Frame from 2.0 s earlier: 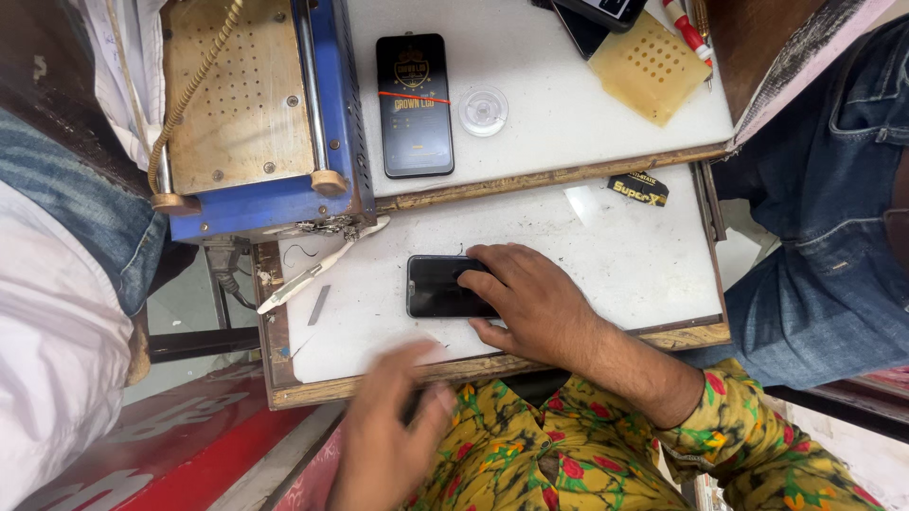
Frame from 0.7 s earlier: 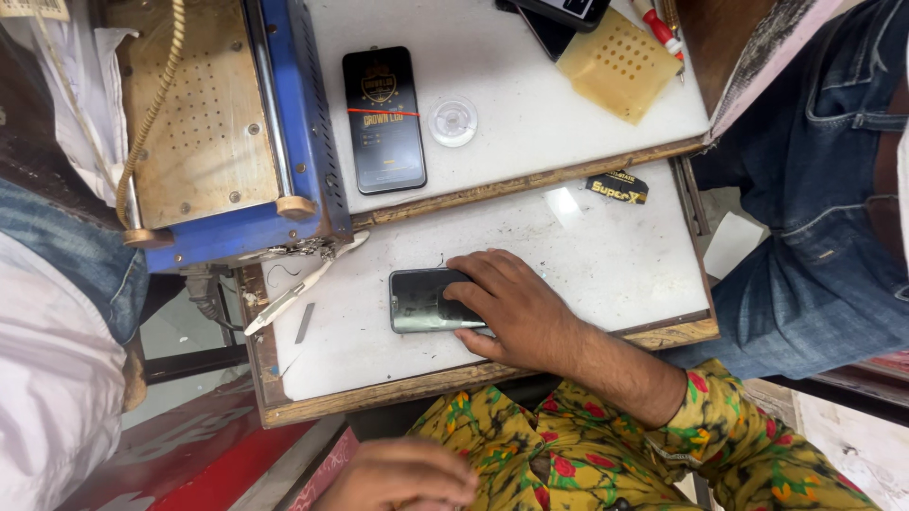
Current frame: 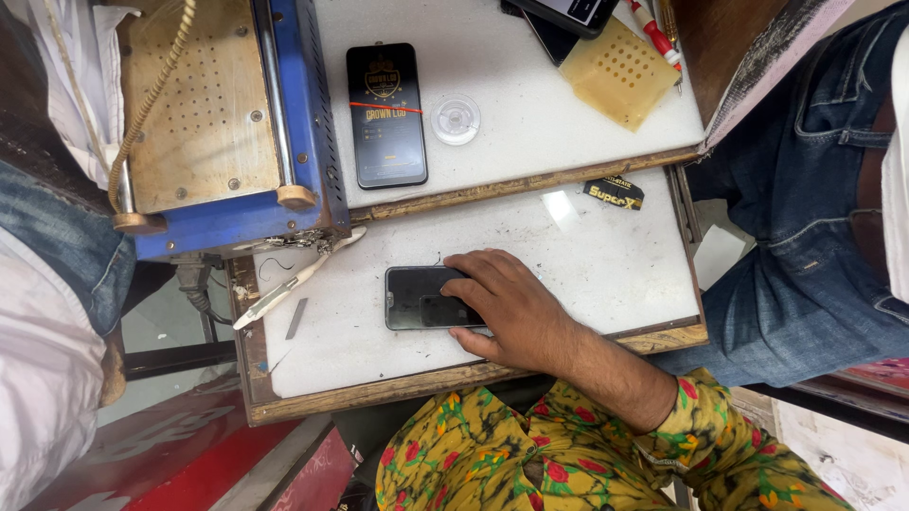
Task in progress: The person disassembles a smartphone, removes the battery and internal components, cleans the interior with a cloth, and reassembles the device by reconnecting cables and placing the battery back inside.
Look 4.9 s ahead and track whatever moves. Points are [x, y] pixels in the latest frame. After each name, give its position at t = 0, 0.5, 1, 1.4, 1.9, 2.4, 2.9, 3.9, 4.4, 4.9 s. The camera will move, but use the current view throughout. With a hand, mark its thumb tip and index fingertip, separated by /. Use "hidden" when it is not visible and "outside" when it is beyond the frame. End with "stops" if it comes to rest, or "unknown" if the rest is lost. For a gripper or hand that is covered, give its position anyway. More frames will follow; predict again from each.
black-cased smartphone with lit screen: [575, 13] [575, 13] [575, 13] [575, 13] outside outside outside outside outside outside
yellow perforated rubber mat: [619, 74] [619, 74] [619, 74] [619, 74] [619, 74] [557, 40] [455, 50] [483, 20] stops
black phone panel with red edge: [551, 40] [551, 40] [551, 40] [551, 40] [551, 40] outside outside outside stops
left hand: [456, 509]/[466, 481] [450, 452]/[452, 416] [393, 335]/[369, 294] [420, 336]/[381, 280] [401, 323]/[374, 286] [394, 318]/[375, 288] [386, 319]/[370, 297] [373, 290]/[362, 273] [375, 309]/[366, 292] [372, 308]/[363, 291]
right hand: [456, 336]/[450, 287] [457, 337]/[448, 286] [599, 193]/[621, 145] [580, 87]/outside [536, 6]/outside outside outside outside outside outside

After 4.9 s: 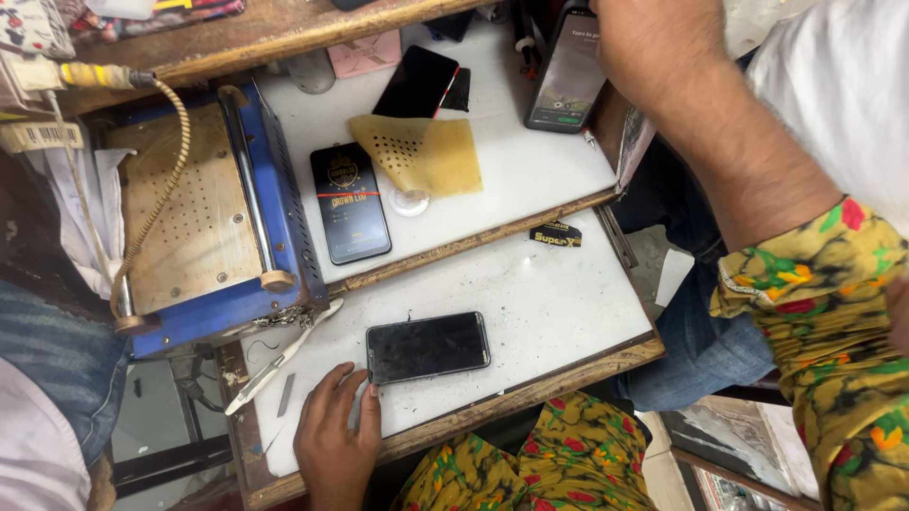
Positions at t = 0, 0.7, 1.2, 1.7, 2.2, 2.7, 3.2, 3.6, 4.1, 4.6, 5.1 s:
black-cased smartphone with lit screen: [570, 71] [593, 63] [603, 72] [542, 67] [548, 79] [586, 56] [585, 53] [581, 53] [583, 50] [538, 148] [538, 148]
left hand: [371, 391]/[361, 376] [543, 133]/[529, 72] [562, 104]/[548, 66] [494, 89]/[490, 79] [512, 101]/[512, 94] [541, 75]/[540, 65] [571, 113]/[534, 42] [571, 109]/[533, 35] [567, 110]/[534, 31] [463, 412]/[468, 381] [433, 510]/[424, 480]
right hand: [614, 25]/[608, 12] [648, 65]/outside [596, 205]/[586, 172] [555, 163]/[532, 150] [638, 131]/[631, 99] [609, 185]/[588, 181] [605, 182]/[584, 177] [603, 182]/[584, 180] [603, 183]/[585, 182] outside outside/[494, 503]

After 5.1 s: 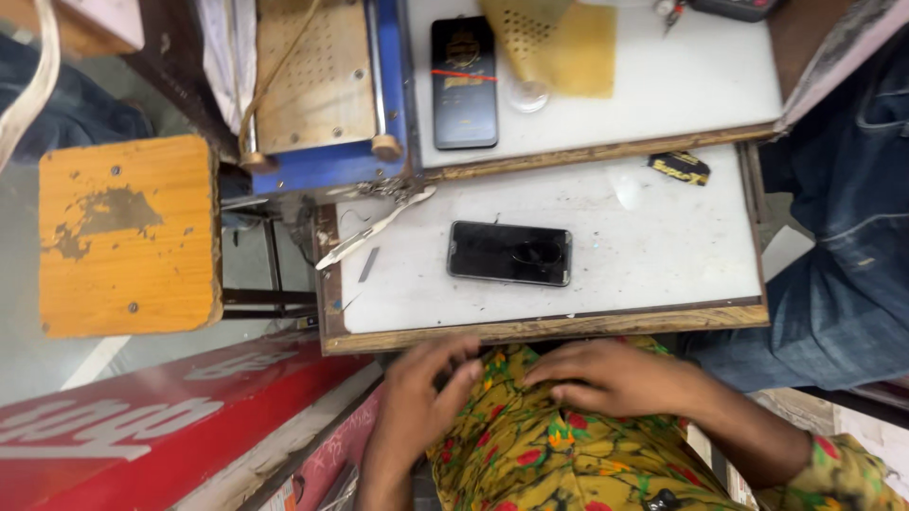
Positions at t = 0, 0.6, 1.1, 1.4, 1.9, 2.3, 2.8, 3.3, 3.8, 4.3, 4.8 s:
blue-framed smartphone with loose screen: [508, 254] [512, 255] [528, 259] [520, 258] [522, 258] [522, 261] [524, 266] [523, 263] [513, 255] [541, 239] [579, 284]
left hand: [476, 369]/[472, 342] [455, 281]/[433, 245] [481, 282]/[474, 232] [465, 273]/[473, 241] [459, 272]/[467, 243] [466, 278]/[470, 244] [481, 285]/[474, 248] [482, 284]/[470, 250] [472, 270]/[458, 229] [554, 265]/[574, 229] [606, 340]/[619, 320]
right hand: [555, 395]/[530, 379] [522, 291]/[500, 220] [534, 294]/[528, 214] [527, 296]/[529, 228] [530, 295]/[532, 235] [550, 295]/[571, 236] [598, 292]/[615, 207] [584, 294]/[601, 210] [572, 293]/[594, 204] [639, 287]/[601, 221] [631, 226]/[569, 216]

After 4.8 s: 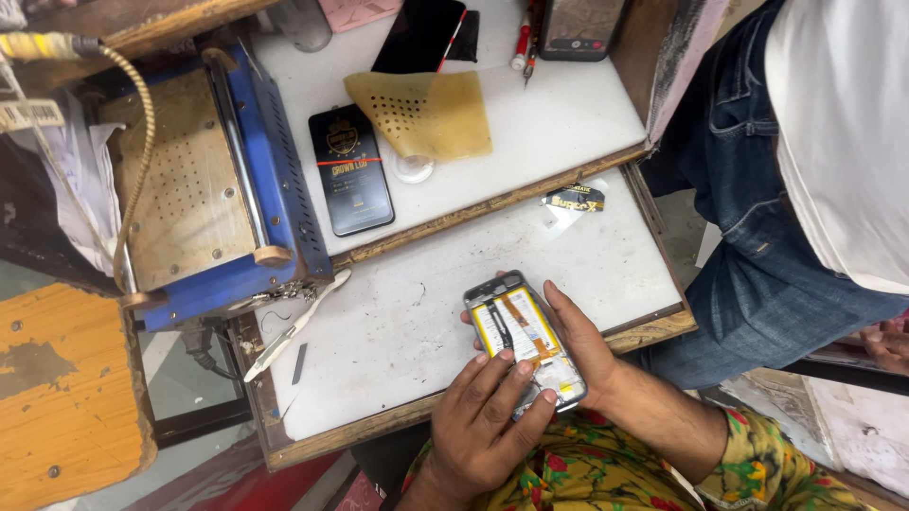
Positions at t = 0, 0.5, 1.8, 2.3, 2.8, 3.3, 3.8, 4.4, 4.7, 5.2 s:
blue-framed smartphone with loose screen: [524, 342] [534, 335] [529, 338] [539, 381] [529, 395] [490, 328] [492, 325] [481, 329] stops
thin grey metal blade: [300, 363] [300, 363] [300, 363] [300, 363] [300, 363] [300, 363] [300, 363] [300, 363] [290, 381] [303, 371]
left hand: [547, 408]/[551, 389] [541, 402]/[545, 382] [472, 350]/[463, 342] [470, 397]/[455, 346] [483, 433]/[469, 362] [472, 381]/[424, 323] [476, 380]/[434, 314] [416, 381]/[366, 333] [297, 397]/[265, 379] [320, 367]/[304, 348]
right hand: [549, 284]/[496, 284] [562, 268]/[509, 257] [559, 273]/[507, 264] [527, 321]/[475, 315] [532, 320]/[466, 347] [545, 306]/[526, 276] [540, 343]/[512, 275] [528, 347]/[508, 279] [522, 345]/[498, 279] [516, 344]/[493, 283]

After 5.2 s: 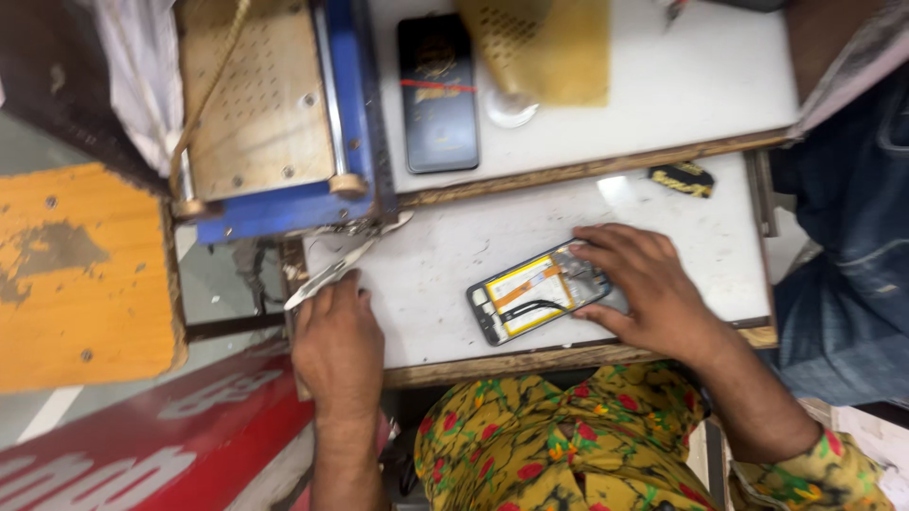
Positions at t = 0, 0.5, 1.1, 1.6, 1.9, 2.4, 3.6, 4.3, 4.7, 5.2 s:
blue-framed smartphone with loose screen: [540, 291] [544, 288] [549, 287] [540, 285] [540, 285] [540, 287] [546, 291] [540, 292] [529, 299] [521, 310]
black-cased smartphone with lit screen: [750, 4] [750, 4] outside outside outside outside outside outside hidden hidden
red and white screwdriver: hidden outside hidden hidden hidden hidden hidden [606, 26] [320, 386] [418, 361]
left hand: [366, 296]/[353, 273] [575, 178]/[567, 150] outside outside outside outside outside [592, 66]/[589, 41] [358, 365]/[349, 355] [431, 368]/[424, 332]

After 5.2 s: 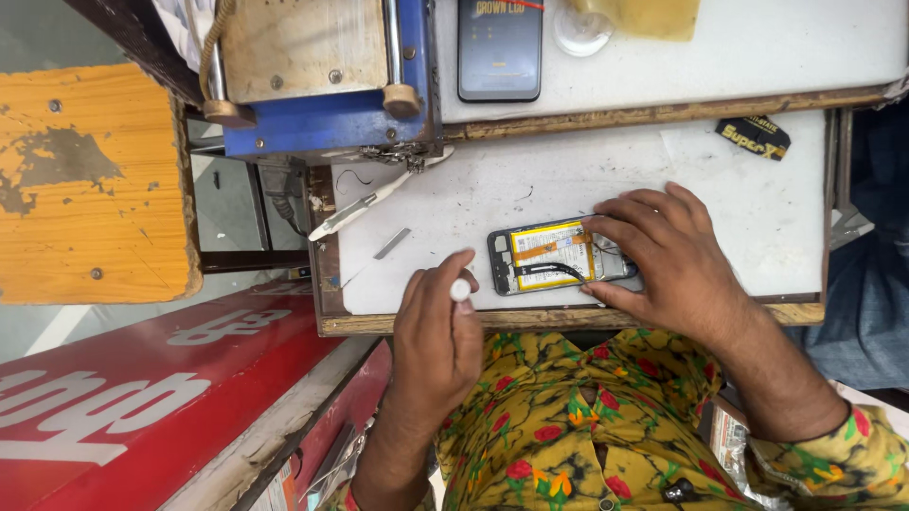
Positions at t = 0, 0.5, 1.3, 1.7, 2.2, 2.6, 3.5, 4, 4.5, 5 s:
blue-framed smartphone with loose screen: [564, 255] [562, 256] [569, 253] [570, 251] [562, 253] [543, 260] [567, 249] [565, 248] [574, 249] [574, 247]
red and white screwdriver: [462, 290] [466, 299] [491, 291] [518, 321] [459, 315] [399, 321] [491, 279] [519, 256] hidden hidden
left hand: [469, 300]/[467, 262] [484, 298]/[445, 280] [502, 294]/[476, 275] [519, 334]/[504, 320] [462, 326]/[428, 312] [408, 325]/[363, 315] [508, 281]/[481, 269] [537, 279]/[530, 258] [531, 282]/[530, 263] [518, 271]/[520, 251]
right hand: [591, 290]/[592, 222] [564, 315]/[558, 278] [570, 310]/[566, 273] [560, 307]/[562, 294] [545, 229]/[553, 218] [430, 167]/[436, 152] [563, 296]/[556, 249] [574, 283]/[554, 249] [562, 293]/[560, 245] [568, 295]/[564, 279]

